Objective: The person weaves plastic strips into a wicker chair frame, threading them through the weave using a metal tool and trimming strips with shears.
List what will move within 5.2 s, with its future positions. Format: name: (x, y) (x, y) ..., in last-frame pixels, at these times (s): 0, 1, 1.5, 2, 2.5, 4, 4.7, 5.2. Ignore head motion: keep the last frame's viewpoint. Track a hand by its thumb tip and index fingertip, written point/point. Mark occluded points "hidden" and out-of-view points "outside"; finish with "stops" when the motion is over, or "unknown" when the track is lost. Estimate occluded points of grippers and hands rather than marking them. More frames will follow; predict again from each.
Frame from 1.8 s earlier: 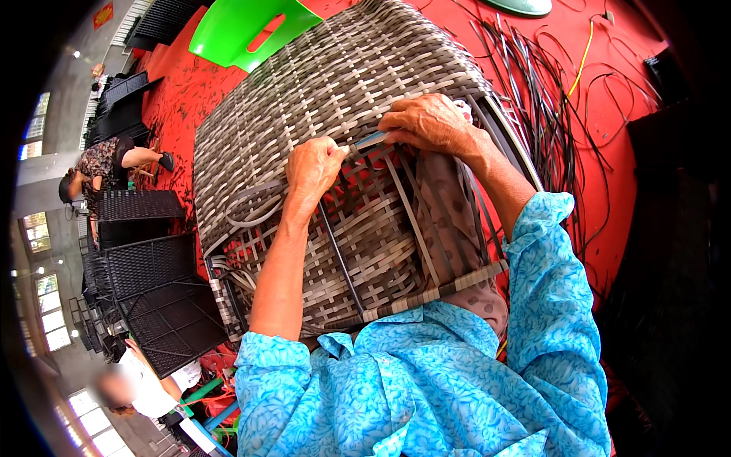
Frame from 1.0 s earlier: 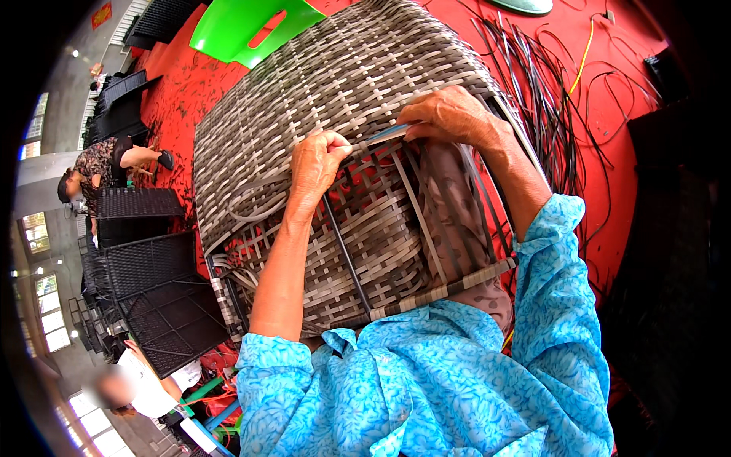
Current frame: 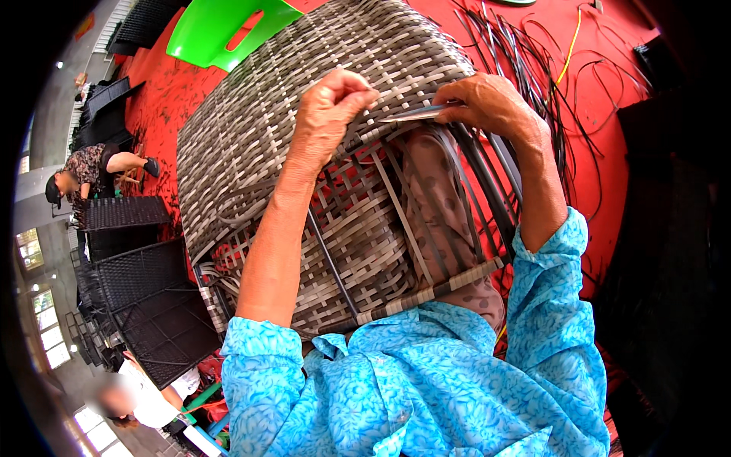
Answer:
metal weaving tool: (423, 113) (400, 137) (378, 147) (364, 153) (369, 161) (380, 114) (406, 118) (408, 116)
gray plastic wicker strip: (254, 197) (243, 211) (238, 216) (240, 218) (240, 222) (309, 109) (378, 131) (378, 134)
woven wicker chair frame: (337, 154) (314, 180) (301, 186) (302, 190) (306, 192) (340, 144) (364, 144) (367, 143)
left hand: (374, 95)/(371, 92) (348, 141)/(342, 138) (341, 148)/(334, 146) (342, 149)/(338, 147) (346, 158)/(340, 150) (345, 103)/(348, 121) (366, 122)/(357, 138) (365, 131)/(349, 143)
right hand: (444, 113)/(442, 97) (418, 134)/(426, 124) (394, 148)/(414, 146) (394, 160)/(404, 152) (404, 181)/(414, 178) (395, 103)/(408, 90) (418, 100)/(432, 86) (419, 99)/(432, 84)

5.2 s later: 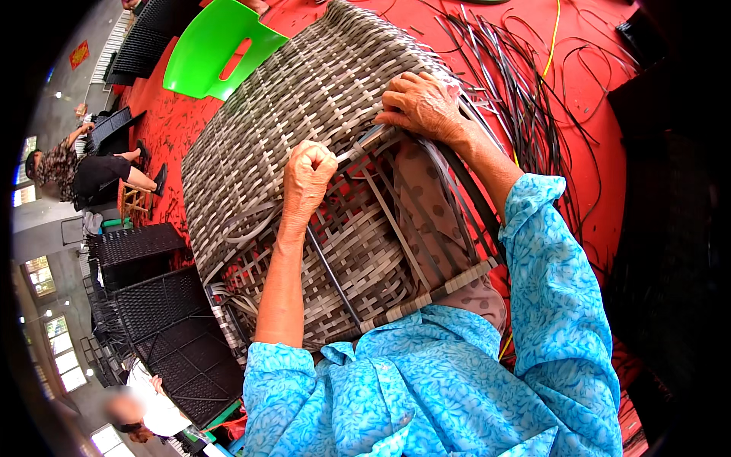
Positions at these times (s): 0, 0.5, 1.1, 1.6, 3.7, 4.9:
metal weaving tool: (371, 135) (370, 134) (401, 113) (418, 65) (528, 109) (554, 103)
gray plastic wicker strip: (344, 157) (342, 154) (358, 135) (402, 115) (418, 122) (436, 118)
woven wicker chair frame: (336, 166) (334, 165) (321, 169) (346, 156) (254, 220) (288, 175)
left hand: (332, 155)/(319, 167) (339, 151)/(324, 161) (350, 148)/(340, 148) (377, 126)/(376, 122) (273, 219)/(260, 197) (330, 169)/(322, 139)
right hand: (378, 118)/(390, 101) (379, 120)/(396, 106) (417, 98)/(441, 88) (437, 64)/(455, 78) (502, 98)/(493, 102) (531, 89)/(520, 89)

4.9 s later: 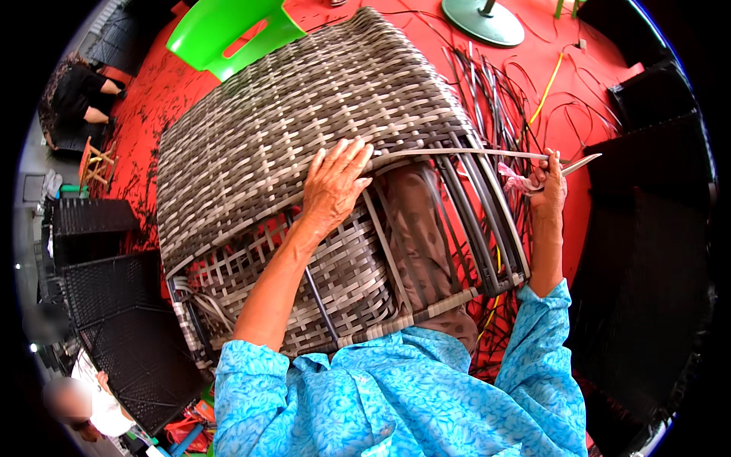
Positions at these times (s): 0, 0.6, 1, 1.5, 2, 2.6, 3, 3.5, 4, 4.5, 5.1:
metal weaving tool: (574, 167) (549, 182) (538, 158) (544, 121) (545, 119) (553, 171) (603, 131) (515, 160) (467, 175) stops
gray plastic wicker strip: (468, 151) (476, 149) (480, 137) (503, 120) (496, 118) (486, 149) (558, 128) (370, 149) (350, 166) (413, 144) (399, 166)
woven wicker chair frame: (331, 171) (399, 142) (430, 135) (451, 132) (445, 135) (411, 162) (384, 189) (384, 189) (376, 196) (374, 193) (376, 185)
left hand: (371, 175)/(374, 142) (409, 163)/(421, 127) (436, 157)/(448, 122) (453, 145)/(471, 120) (449, 144)/(469, 122) (432, 140)/(432, 129) (531, 107)/(524, 92) (326, 48)/(326, 53) (321, 149)/(318, 157) (411, 146)/(412, 136) (419, 167)/(408, 147)
right hand: (559, 150)/(549, 147) (535, 176)/(529, 178) (515, 164)/(514, 167) (530, 122)/(521, 127) (526, 115)/(524, 127) (538, 178)/(532, 179) (590, 136)/(594, 126) (538, 177)/(540, 153) (493, 189)/(484, 176) (493, 190)/(484, 174) (496, 184)/(484, 172)

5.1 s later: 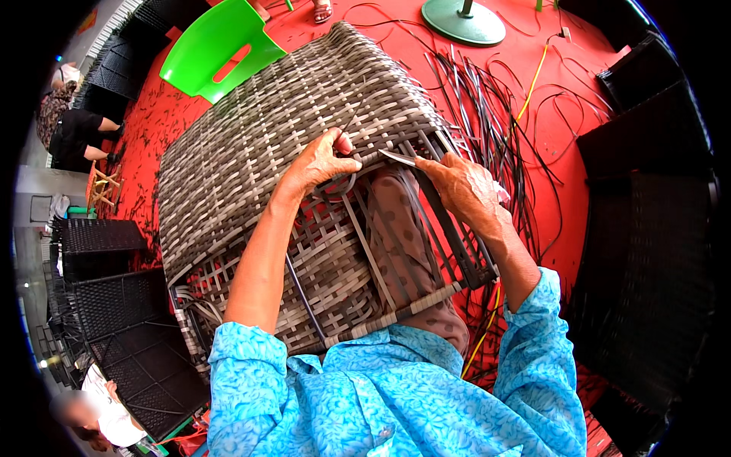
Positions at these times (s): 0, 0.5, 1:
metal weaving tool: (402, 160) (398, 159) (392, 145)
gray plastic wicker strip: (340, 166) (331, 155) (304, 149)
woven wicker chair frame: (320, 185) (311, 186) (304, 167)
left hand: (358, 164)/(348, 148) (342, 166)/(341, 147) (317, 130)/(318, 132)
right hand: (433, 169)/(420, 159) (432, 174)/(416, 161) (419, 163)/(409, 147)

